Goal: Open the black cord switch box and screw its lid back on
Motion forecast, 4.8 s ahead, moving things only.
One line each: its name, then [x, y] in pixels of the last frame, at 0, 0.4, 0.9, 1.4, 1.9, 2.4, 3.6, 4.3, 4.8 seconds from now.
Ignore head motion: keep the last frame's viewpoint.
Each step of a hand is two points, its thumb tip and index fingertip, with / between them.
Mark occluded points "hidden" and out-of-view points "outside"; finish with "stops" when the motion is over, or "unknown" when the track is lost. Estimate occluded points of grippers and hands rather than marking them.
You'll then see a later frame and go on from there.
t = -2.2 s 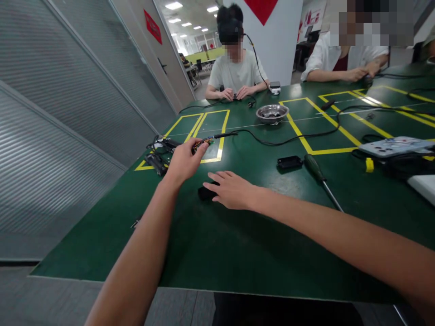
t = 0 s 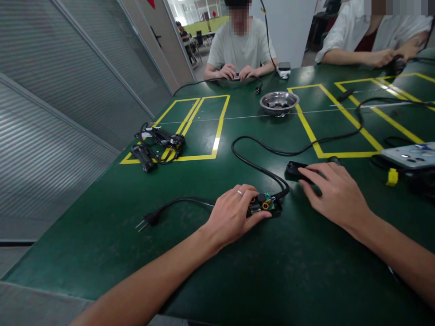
switch circuit board with black power cord: [262, 203] [267, 209] [268, 210] stops
black switch box lid: [298, 171] [298, 171] [298, 171] [298, 171] [298, 171] [298, 171] [313, 167] [308, 173] [305, 177]
black switch box base: [266, 210] [268, 215] [268, 217] [269, 219] stops
left hand: [270, 216]/[258, 196] [269, 225]/[269, 199] [267, 225]/[273, 205] [266, 224]/[273, 207] [264, 226]/[271, 207] [249, 212]/[254, 212] [265, 226]/[272, 208] [257, 226]/[261, 199] [258, 225]/[260, 199]
right hand: [303, 188]/[297, 173] [292, 207]/[280, 200] [290, 212]/[281, 205] [290, 214]/[284, 209] [289, 215]/[284, 212] [292, 217]/[283, 210] [312, 177]/[314, 159] [309, 181]/[309, 163] [309, 180]/[302, 173]

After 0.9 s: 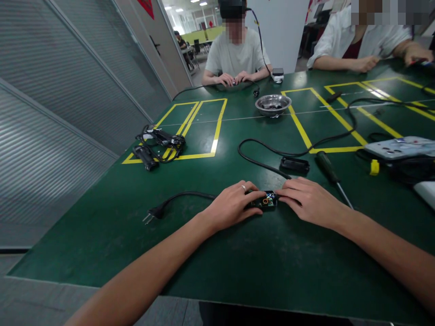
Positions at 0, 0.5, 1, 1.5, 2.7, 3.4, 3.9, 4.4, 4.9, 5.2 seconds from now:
black switch box lid: [294, 166] [294, 166] [294, 166] [294, 166] [304, 160] [300, 166] [297, 169] [304, 161] [282, 182] [294, 167]
left hand: [263, 212]/[268, 195] [262, 211]/[269, 197] [260, 213]/[267, 196] [247, 201]/[251, 202] [261, 213]/[267, 197] [254, 213]/[257, 189] [255, 212]/[256, 189] [255, 214]/[256, 190] [269, 189]/[269, 184] [285, 167]/[283, 173]
right hand: [283, 200]/[275, 195] [284, 202]/[278, 199] [283, 203]/[279, 202] [286, 205]/[278, 200] [303, 168]/[304, 152] [301, 172]/[301, 157] [300, 172]/[295, 167] [309, 163]/[300, 161] [293, 188]/[279, 182] [304, 174]/[292, 166]

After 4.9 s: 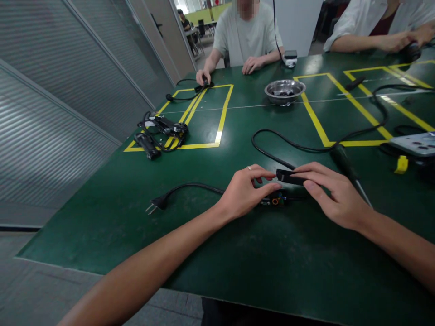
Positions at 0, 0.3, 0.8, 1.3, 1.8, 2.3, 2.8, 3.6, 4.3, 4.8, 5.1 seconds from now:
black switch box lid: [294, 177] [308, 161] [337, 145] [304, 176] [304, 180] [292, 182] [270, 192] [278, 194] stops
green-handled screwdriver: [358, 184] [358, 184] [358, 184] [358, 184] [358, 184] [358, 184] [358, 184] [362, 187] [410, 150] [412, 149] [400, 156]
small black screw: hidden hidden hidden hidden hidden hidden [315, 179] [315, 179] [316, 180] [312, 179] [299, 180]
left hand: [279, 185]/[278, 179] [296, 161]/[294, 168] [304, 170]/[313, 163] [263, 210]/[269, 188] [253, 199]/[258, 194] [254, 200]/[259, 193] [253, 201]/[257, 195] [293, 216]/[290, 180] [276, 210]/[284, 191] stops
right hand: [305, 185]/[289, 177] [320, 169]/[306, 160] [336, 150]/[360, 128] [307, 183]/[311, 156] [306, 189]/[304, 160] [293, 202]/[288, 167] [282, 208]/[270, 193] [339, 167]/[349, 168] [409, 145]/outside [409, 146]/outside [403, 147]/[413, 137]

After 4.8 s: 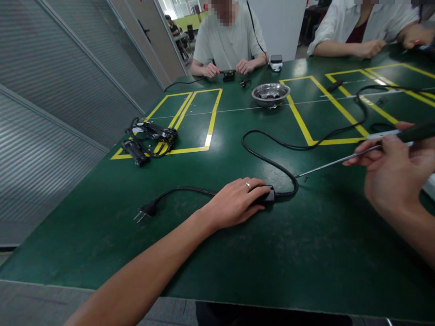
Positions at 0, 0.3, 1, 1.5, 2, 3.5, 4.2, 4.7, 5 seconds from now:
green-handled screwdriver: [382, 145] [371, 152] [355, 157] [354, 156] [352, 157] [348, 158] [345, 159] [348, 158] [354, 162]
small black screw: [296, 177] [283, 179] [274, 188] [273, 188] [275, 189] [275, 188] stops
right hand: [379, 142]/[401, 122] [372, 144]/[379, 134] [355, 149]/[358, 145] [354, 148]/[356, 144] [350, 150]/[351, 146] [344, 151]/[343, 150] [341, 151]/[340, 151] [349, 149]/[346, 149] [372, 151]/[363, 145]

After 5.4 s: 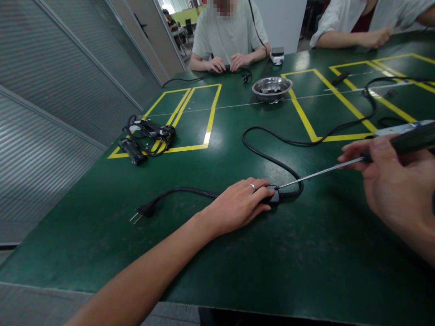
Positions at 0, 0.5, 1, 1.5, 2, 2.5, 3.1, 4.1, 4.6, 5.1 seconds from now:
green-handled screwdriver: [364, 158] [366, 150] [423, 144] [422, 145] [333, 170] [324, 172] [328, 174] [322, 173] [324, 173] [326, 173]
small black screw: [309, 179] [309, 179] [309, 179] [309, 174] [258, 192] [253, 190] [258, 196] stops
left hand: [270, 207]/[274, 195] [270, 209]/[276, 193] [269, 208]/[277, 192] [265, 210]/[265, 185] [251, 187]/[260, 188] [251, 186]/[259, 192] [257, 196]/[259, 198] [261, 207]/[263, 189] stops
right hand: [376, 141]/[371, 140] [375, 144]/[372, 135] outside/[434, 124] outside [355, 155]/[347, 156] [351, 160]/[347, 157] [352, 162]/[352, 160] [358, 167]/[351, 152] unknown

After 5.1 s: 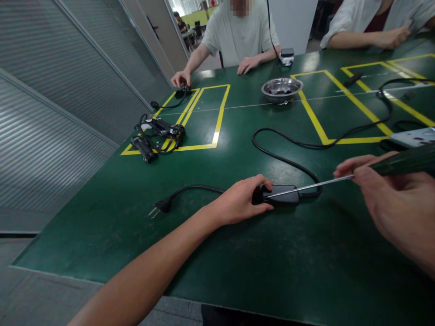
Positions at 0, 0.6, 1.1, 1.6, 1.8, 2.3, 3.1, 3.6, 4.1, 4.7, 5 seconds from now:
switch circuit board with black power cord: [281, 197] [281, 196] [282, 194] [202, 173] [202, 172] [202, 172] [209, 172] [199, 152] [197, 151] [249, 159] [282, 196]
black switch box lid: [281, 193] [281, 193] [285, 191] [203, 170] [203, 168] [276, 176] [334, 156] [310, 160] [318, 164] stops
black switch box base: [281, 203] [281, 202] [286, 201] [205, 178] [204, 176] [203, 177] [210, 178] [211, 172] [213, 172] [282, 207] [285, 208]
green-handled screwdriver: [355, 176] hidden [374, 180] [378, 196] [372, 187] stops
left hand: [272, 210]/[273, 192] [273, 209]/[272, 191] [286, 209]/[289, 184] [210, 177]/[210, 162] [207, 174]/[206, 162] [279, 187]/[276, 170] [215, 178]/[211, 165] [205, 156]/[195, 145] [203, 153]/[195, 145] [254, 167]/[242, 153] [286, 213]/[277, 189]
right hand: [354, 172]/[351, 166] [362, 168]/[360, 160] [335, 167]/[340, 173] [338, 170]/[345, 166] [341, 166]/[356, 154] [278, 182]/[272, 166] [348, 141]/[325, 144] [301, 167]/[300, 148] [217, 176]/[212, 171] [292, 221]/[281, 203] [308, 203]/[296, 189]

